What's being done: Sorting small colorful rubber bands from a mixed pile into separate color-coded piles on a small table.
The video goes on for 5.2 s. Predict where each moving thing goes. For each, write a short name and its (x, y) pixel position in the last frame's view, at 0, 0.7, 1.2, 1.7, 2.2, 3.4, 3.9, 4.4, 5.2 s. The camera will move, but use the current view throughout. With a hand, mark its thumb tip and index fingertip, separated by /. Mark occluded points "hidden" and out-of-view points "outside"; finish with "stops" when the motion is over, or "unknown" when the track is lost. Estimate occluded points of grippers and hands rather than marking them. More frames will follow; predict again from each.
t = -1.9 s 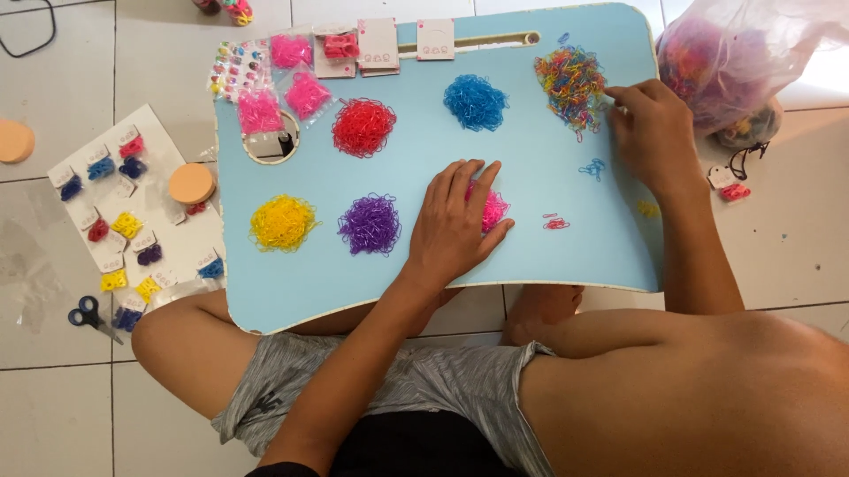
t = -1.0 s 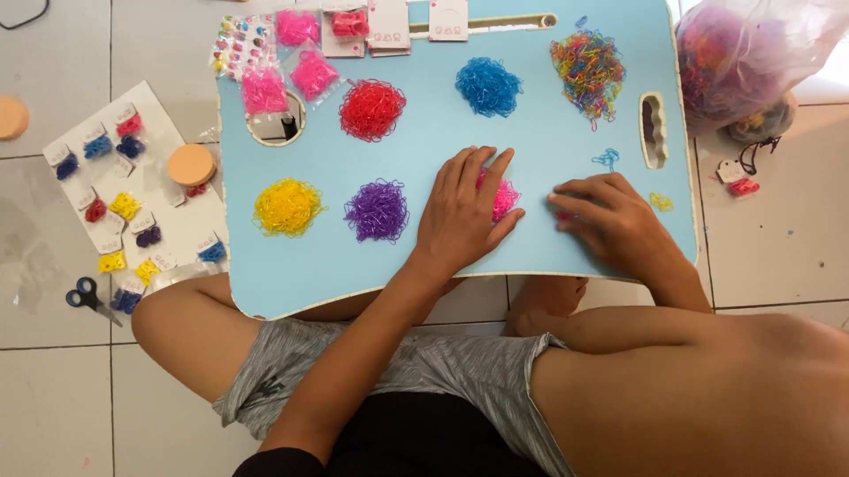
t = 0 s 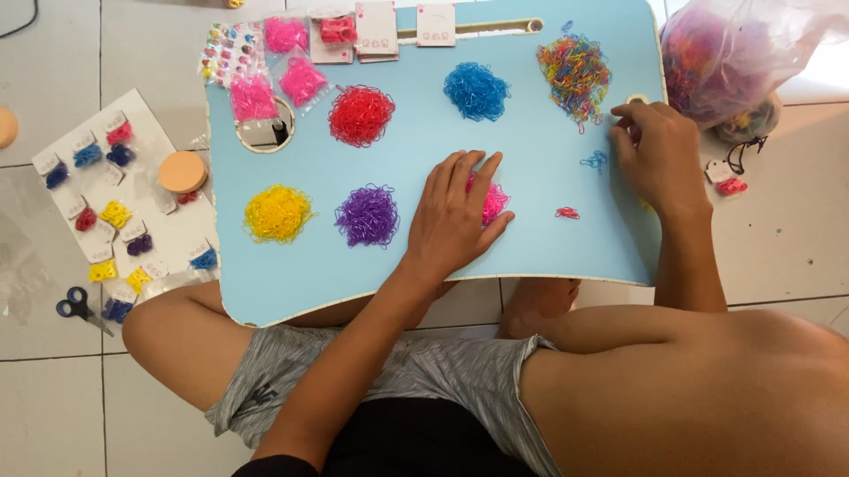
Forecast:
blue rubber band: hidden hidden (604, 77) (614, 78) (604, 139) (588, 154) hidden hidden hidden
right hand: (618, 133)/(616, 110) (628, 84)/(630, 65) (617, 84)/(614, 72) (625, 83)/(626, 79) (613, 143)/(613, 130) (602, 156)/(591, 152) (608, 120)/(608, 118) (611, 122)/(606, 110) (595, 132)/(600, 126)

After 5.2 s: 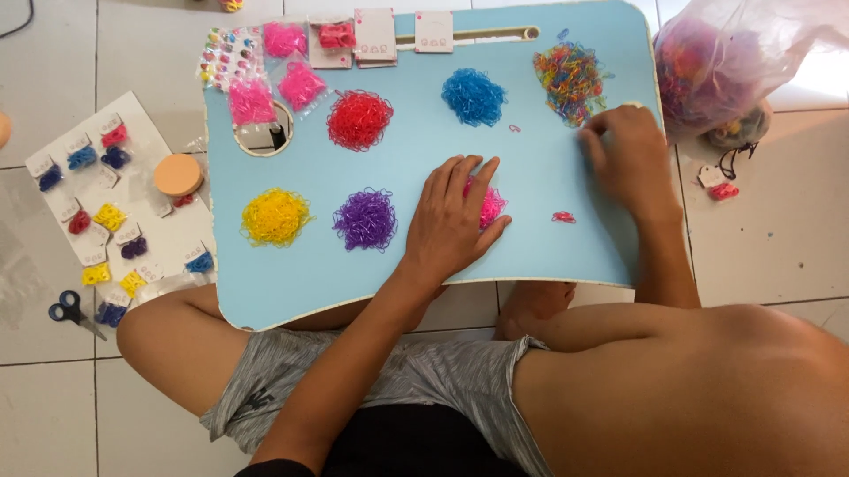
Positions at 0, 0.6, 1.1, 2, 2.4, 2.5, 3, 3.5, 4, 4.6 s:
pink rubber band: (515, 129) (515, 129) (515, 129) (559, 201) (564, 210) (564, 210) (564, 210) hidden hidden hidden
yellow rubber band: hidden hidden hidden hidden hidden (606, 100) (612, 128) (640, 205) hidden hidden
right hand: (591, 135)/(596, 130) (577, 209)/(581, 209) (553, 212)/(554, 205) (569, 199)/(565, 191) (623, 149)/(619, 130) (615, 132)/(611, 109) (619, 131)/(622, 128) (651, 213)/(654, 199) (602, 139)/(607, 116) (600, 119)/(595, 113)

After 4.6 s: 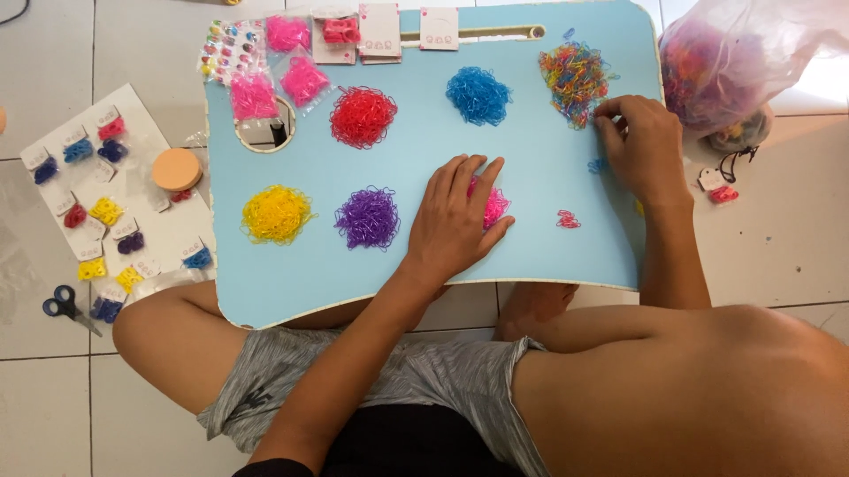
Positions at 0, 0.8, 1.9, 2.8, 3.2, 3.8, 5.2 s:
blue rubber band: hidden hidden (572, 131) (585, 166) hidden hidden hidden
right hand: (604, 121)/(600, 115) (597, 124)/(603, 119) (581, 136)/(588, 134) (596, 165)/(589, 164) (614, 130)/(611, 112) (606, 121)/(607, 111) (633, 191)/(634, 175)

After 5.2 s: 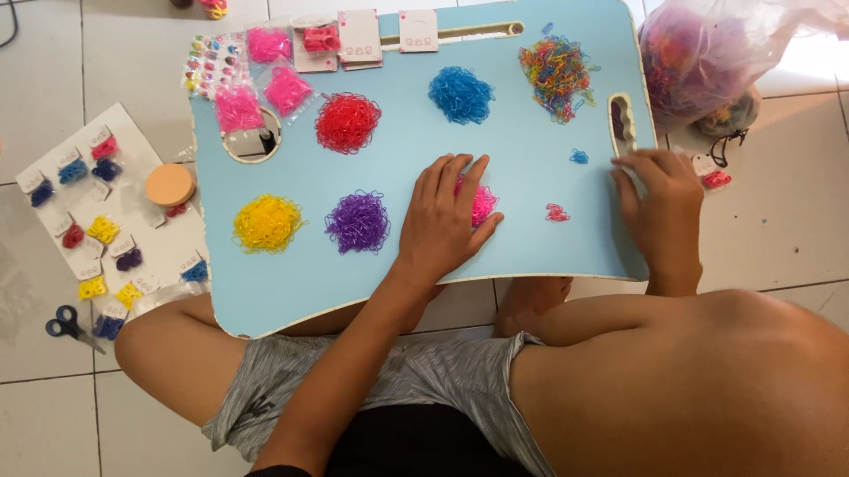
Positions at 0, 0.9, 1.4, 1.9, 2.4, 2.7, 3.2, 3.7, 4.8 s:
red rubber band: hidden hidden hidden hidden (571, 114) (577, 127) (552, 206) (548, 196) hidden
right hand: (618, 178)/(618, 163) (585, 118)/(587, 116) (591, 160)/(586, 143) (575, 139)/(575, 132) (577, 118)/(577, 114) (585, 127)/(584, 125) (563, 227)/(556, 194) (572, 143)/(569, 130) (579, 165)/(576, 156)

